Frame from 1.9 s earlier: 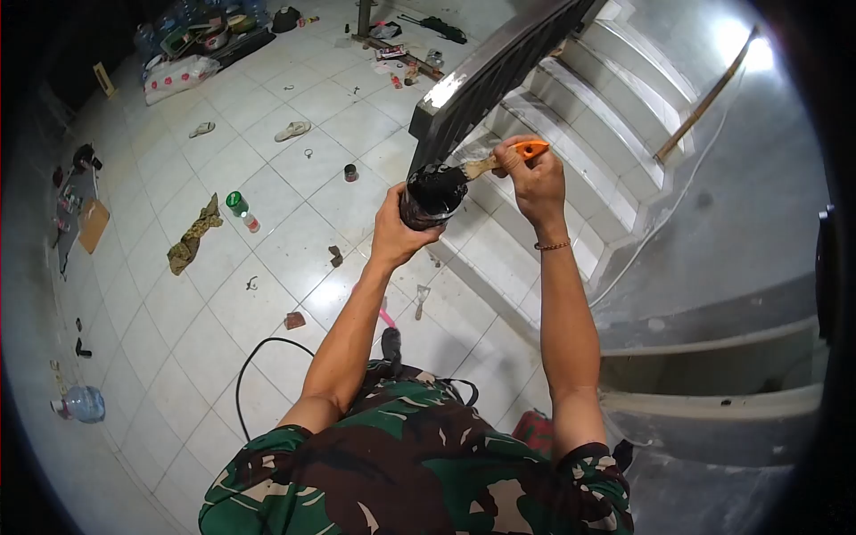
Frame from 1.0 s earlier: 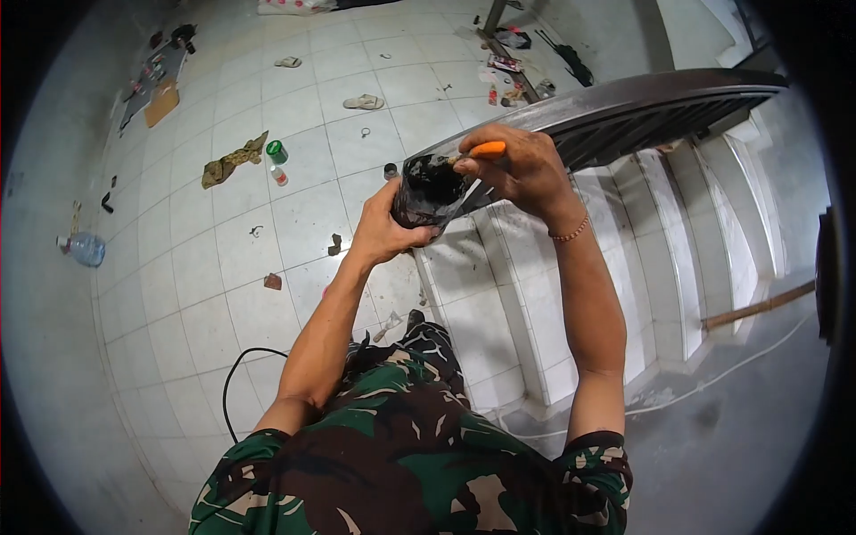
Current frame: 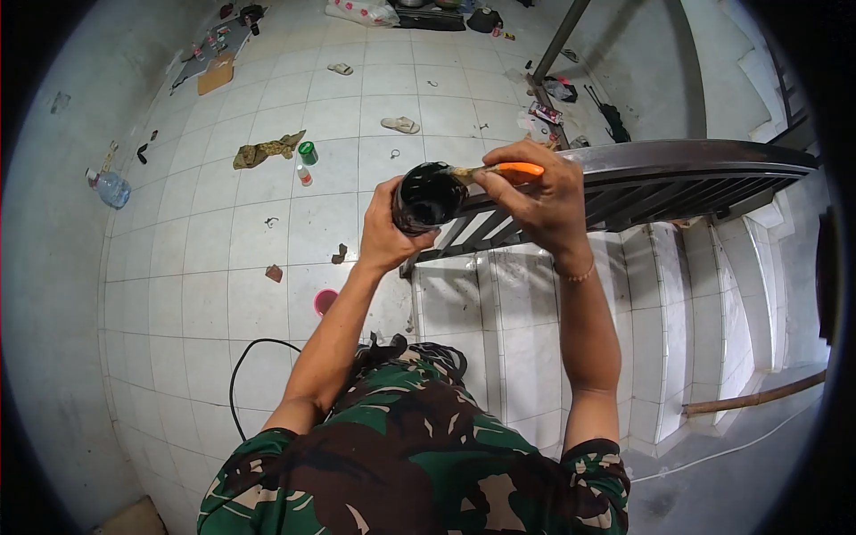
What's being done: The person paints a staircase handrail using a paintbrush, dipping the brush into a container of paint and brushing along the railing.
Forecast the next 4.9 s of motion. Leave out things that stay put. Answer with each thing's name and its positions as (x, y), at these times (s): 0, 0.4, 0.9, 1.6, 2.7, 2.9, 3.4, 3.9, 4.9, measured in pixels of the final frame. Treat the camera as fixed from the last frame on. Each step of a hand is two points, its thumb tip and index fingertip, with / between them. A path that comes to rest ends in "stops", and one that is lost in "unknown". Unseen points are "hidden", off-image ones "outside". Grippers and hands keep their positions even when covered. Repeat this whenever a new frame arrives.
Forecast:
black paint container: (428, 199) (413, 191) (403, 190) (364, 206) (295, 219) (291, 218) (302, 219) stops
orange-handled paintbrush: (484, 173) (439, 202) (501, 169) (501, 177) (433, 189) (496, 167) (481, 186) (405, 205) (475, 201)
left hand: (436, 233)/(415, 183) (433, 216)/(393, 176) (419, 216)/(383, 181) (382, 223)/(348, 200) (302, 239)/(289, 211) (298, 239)/(287, 211) (307, 240)/(296, 211) stops
right hand: (482, 174)/(491, 162) (433, 206)/(446, 195) (525, 160)/(524, 161) (511, 166)/(524, 177) (436, 182)/(451, 186) (493, 158)/(513, 168) (490, 170)/(495, 182) (398, 213)/(397, 210) (482, 194)/(492, 199)

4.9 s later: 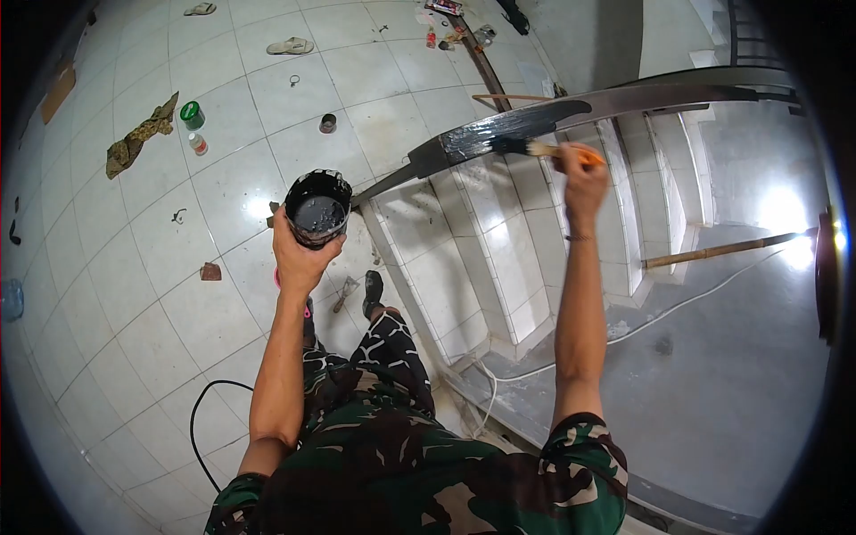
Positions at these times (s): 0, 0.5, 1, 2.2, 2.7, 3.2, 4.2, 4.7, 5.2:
black paint container: (317, 209) (309, 210) (301, 215) (292, 214) (306, 210) (372, 185) (473, 149) (451, 165) (453, 162)
orange-handled paintbrush: (548, 151) (456, 203) (451, 206) (498, 128) (497, 156) (584, 130) (658, 98) (525, 126) (628, 103)
left hand: (340, 235)/(299, 201) (333, 239)/(295, 201) (326, 242)/(285, 206) (318, 241)/(273, 208) (334, 238)/(290, 202) (400, 212)/(356, 176) (502, 174)/(457, 145) (485, 184)/(434, 153) (481, 187)/(433, 148)
right hand: (562, 146)/(564, 148) (449, 215)/(448, 206) (444, 217)/(444, 210) (491, 127)/(494, 126) (497, 152)/(502, 146) (595, 129)/(594, 124) (665, 91)/(666, 100) (523, 120)/(528, 122) (635, 103)/(632, 101)

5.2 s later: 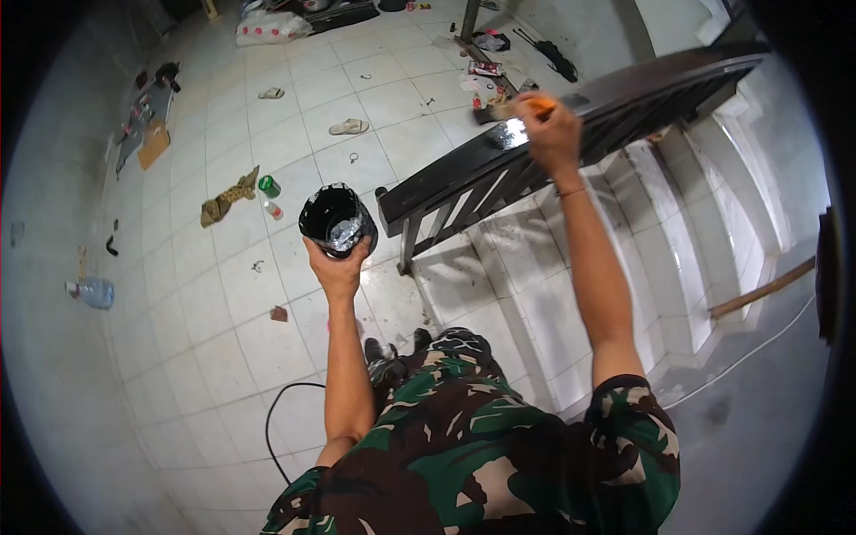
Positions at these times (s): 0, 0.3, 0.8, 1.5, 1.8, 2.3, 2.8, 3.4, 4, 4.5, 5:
black paint container: (337, 222) (338, 219) (321, 237) (307, 263) (307, 262) (325, 256) (347, 250) (350, 252) (328, 259) (315, 263) (306, 264)
orange-handled paintbrush: (515, 108) (502, 214) (472, 214) (421, 271) (495, 208) (448, 243) (559, 201) (520, 210) (544, 186) (390, 274) (400, 272)
left hand: (368, 238)/(322, 214) (370, 237)/(329, 211) (346, 259)/(316, 230) (329, 288)/(305, 256) (325, 286)/(304, 257) (343, 284)/(320, 247) (362, 278)/(347, 246) (364, 280)/(349, 246) (343, 285)/(327, 250) (330, 290)/(312, 254) (320, 290)/(306, 260)
right hand: (519, 104)/(523, 103) (505, 219)/(510, 213) (477, 219)/(481, 214) (419, 276)/(423, 271) (500, 216)/(501, 208) (440, 252)/(447, 249) (556, 210)/(566, 208) (513, 212)/(521, 212) (547, 187)/(554, 183) (392, 288)/(391, 284) (396, 278)/(403, 280)

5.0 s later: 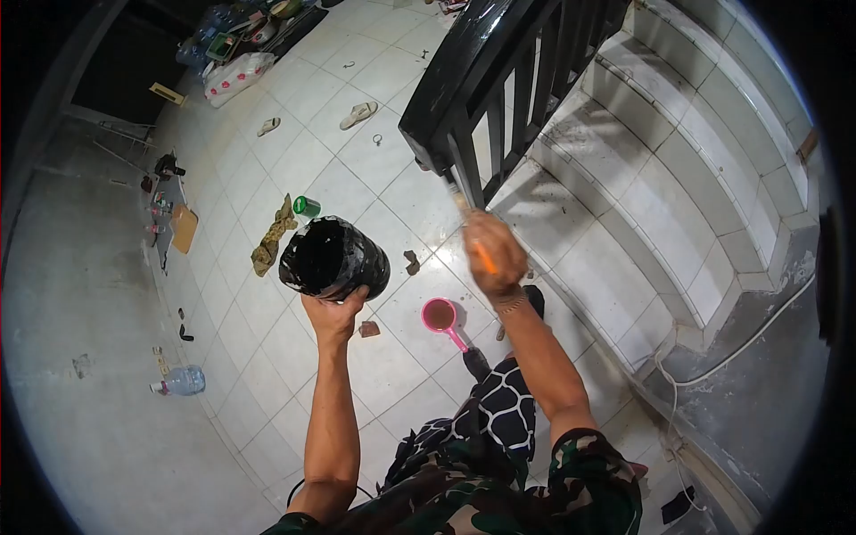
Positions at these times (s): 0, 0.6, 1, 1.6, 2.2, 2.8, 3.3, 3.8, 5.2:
black paint container: (334, 259) (336, 266) (335, 265) (302, 285) (286, 296) (281, 298) (286, 285) (284, 288) (324, 273)
orange-handled paintbrush: (467, 214) (474, 177) (481, 177) (408, 197) (386, 148) (460, 43) (442, 103) (416, 124) (387, 113)
left hand: (366, 286)/(335, 254) (368, 295)/(336, 264) (367, 296)/(333, 261) (336, 309)/(299, 279) (317, 317)/(282, 289) (310, 316)/(274, 293) (318, 301)/(284, 283) (312, 302)/(278, 286) (351, 294)/(316, 265)
right hand: (466, 225)/(475, 222) (475, 195)/(483, 190) (484, 195)/(488, 186) (410, 214)/(416, 216) (388, 163)/(391, 162) (447, 36)/(464, 36) (451, 99)/(439, 93) (422, 148)/(425, 152) (394, 129)/(394, 136)

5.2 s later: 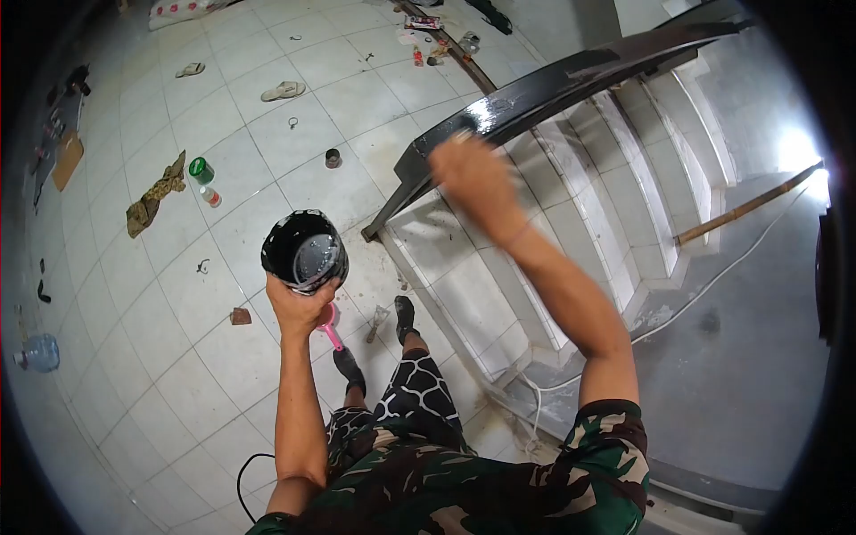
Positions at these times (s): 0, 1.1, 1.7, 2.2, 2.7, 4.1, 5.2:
black paint container: (305, 253) (275, 256) (278, 259) (300, 256) (335, 233) (491, 170) (478, 202)
orange-handled paintbrush: (455, 142) (442, 172) (449, 198) (514, 185) (613, 164) (625, 139) (659, 151)
left hand: (334, 279)/(294, 242) (301, 275)/(261, 248) (303, 280)/(263, 252) (323, 279)/(288, 248) (359, 261)/(323, 224) (520, 210)/(460, 145) (507, 242)/(444, 177)
right hand: (451, 155)/(454, 162) (432, 205)/(435, 204) (436, 224)/(440, 226) (507, 201)/(517, 197) (613, 174)/(616, 166) (621, 161)/(623, 148) (657, 155)/(662, 149)

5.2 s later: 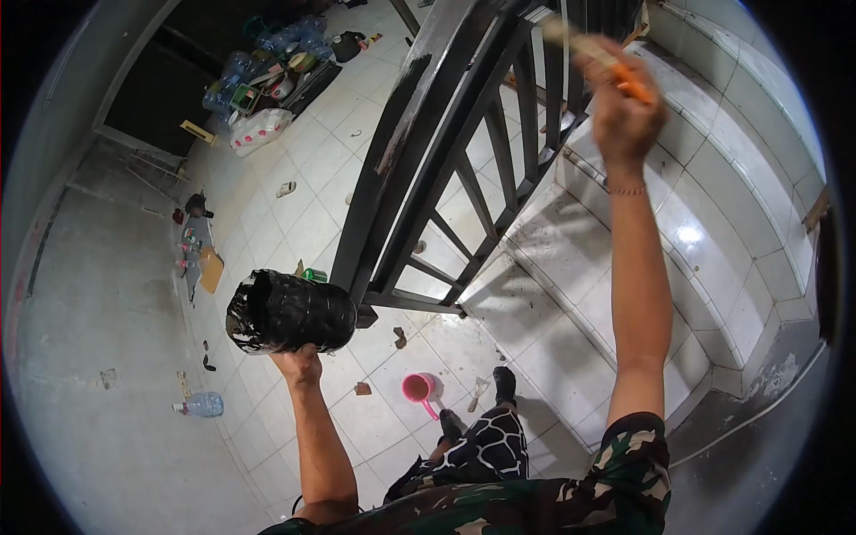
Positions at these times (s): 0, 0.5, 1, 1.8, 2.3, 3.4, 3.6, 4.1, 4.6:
black paint container: (290, 313) (284, 312) (285, 306) (284, 296) (278, 297) (383, 342) (373, 334) (363, 323) (371, 317)
orange-handled paintbrush: (588, 51) (470, 224) (493, 184) (493, 201) (528, 125) (369, 374) (352, 360) (325, 342) (349, 317)
left hand: (309, 347)/(273, 299) (303, 347)/(270, 298) (304, 340)/(270, 290) (302, 331)/(268, 282) (295, 335)/(262, 283) (411, 375)/(353, 313) (403, 372)/(345, 308) (395, 349)/(331, 290) (402, 344)/(334, 289)
right hand: (594, 60)/(591, 42) (476, 241)/(468, 229) (498, 199)/(496, 185) (513, 215)/(498, 197) (535, 150)/(524, 127) (379, 390)/(366, 363) (367, 371)/(348, 353) (328, 360)/(317, 336) (346, 329)/(348, 304)

